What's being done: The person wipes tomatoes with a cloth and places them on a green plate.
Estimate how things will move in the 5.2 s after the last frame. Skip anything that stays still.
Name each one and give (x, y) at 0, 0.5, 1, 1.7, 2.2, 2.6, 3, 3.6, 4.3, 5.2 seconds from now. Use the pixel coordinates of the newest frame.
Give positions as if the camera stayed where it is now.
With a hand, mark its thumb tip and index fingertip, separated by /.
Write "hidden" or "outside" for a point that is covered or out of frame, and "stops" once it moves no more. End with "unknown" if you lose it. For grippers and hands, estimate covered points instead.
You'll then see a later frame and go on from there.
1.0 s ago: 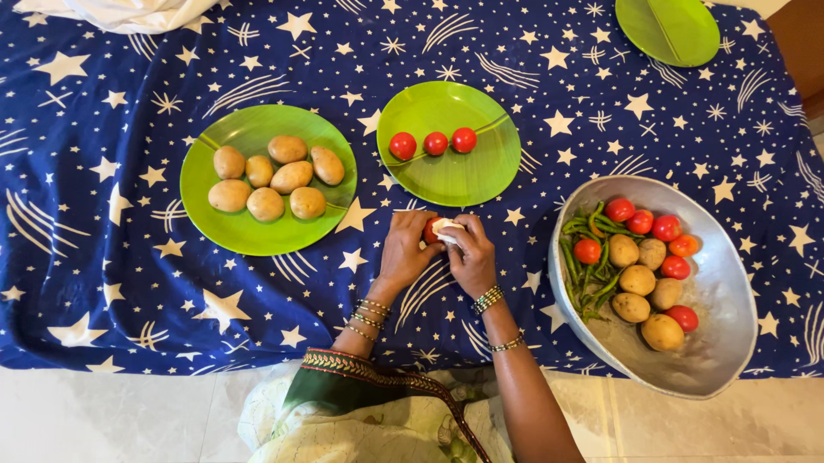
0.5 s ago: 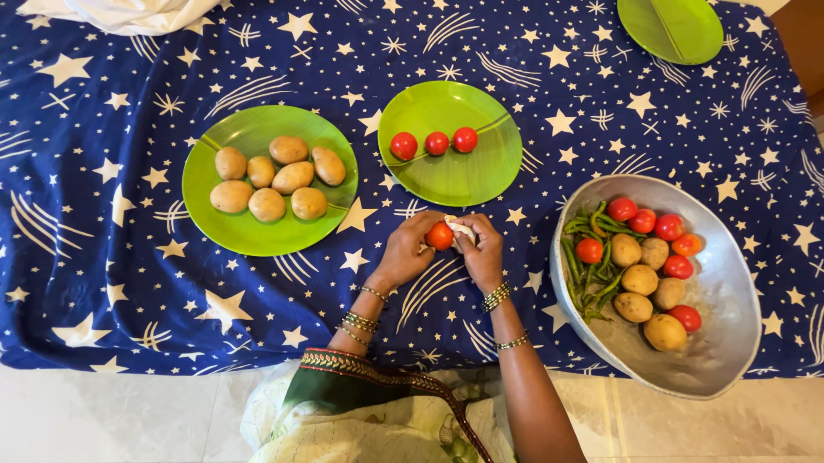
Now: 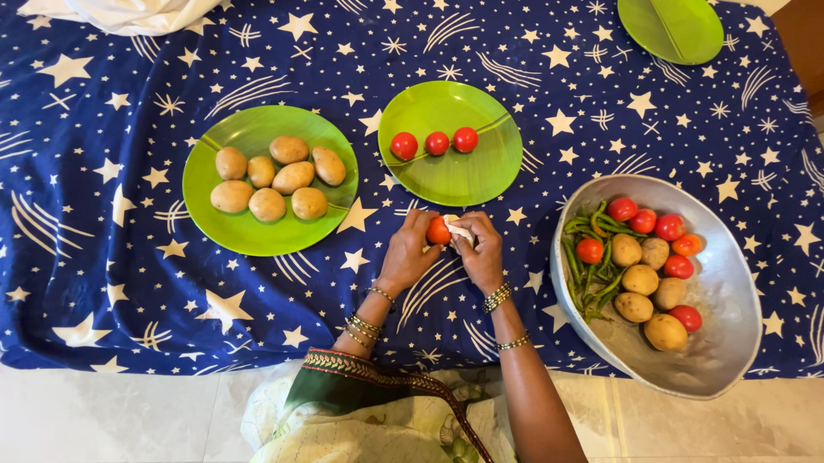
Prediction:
right hand: (455, 232)/(453, 225) (458, 231)/(455, 224) (452, 237)/(453, 222) (461, 254)/(452, 216) (453, 239)/(452, 219) (454, 233)/(454, 221) (460, 247)/(447, 219) (448, 245)/(446, 217) (454, 234)/(455, 224) (454, 234)/(456, 222)

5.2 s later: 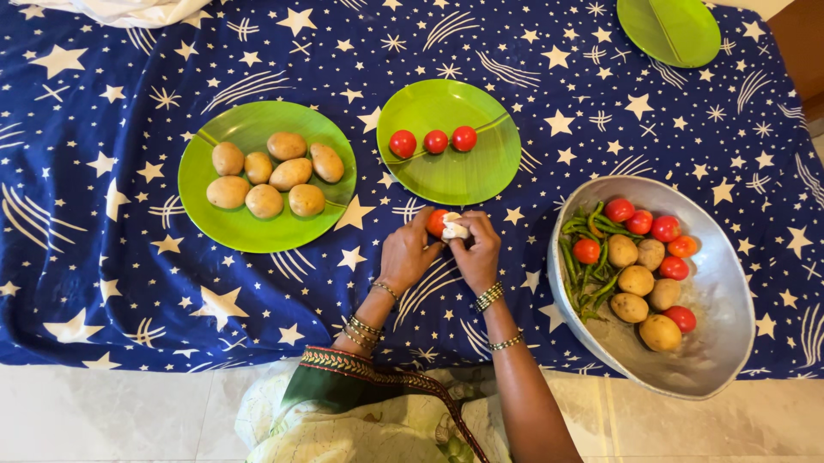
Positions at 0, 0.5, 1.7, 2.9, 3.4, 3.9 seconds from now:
left hand: (440, 246)/(430, 209) (451, 243)/(426, 237) (446, 243)/(436, 209) stops

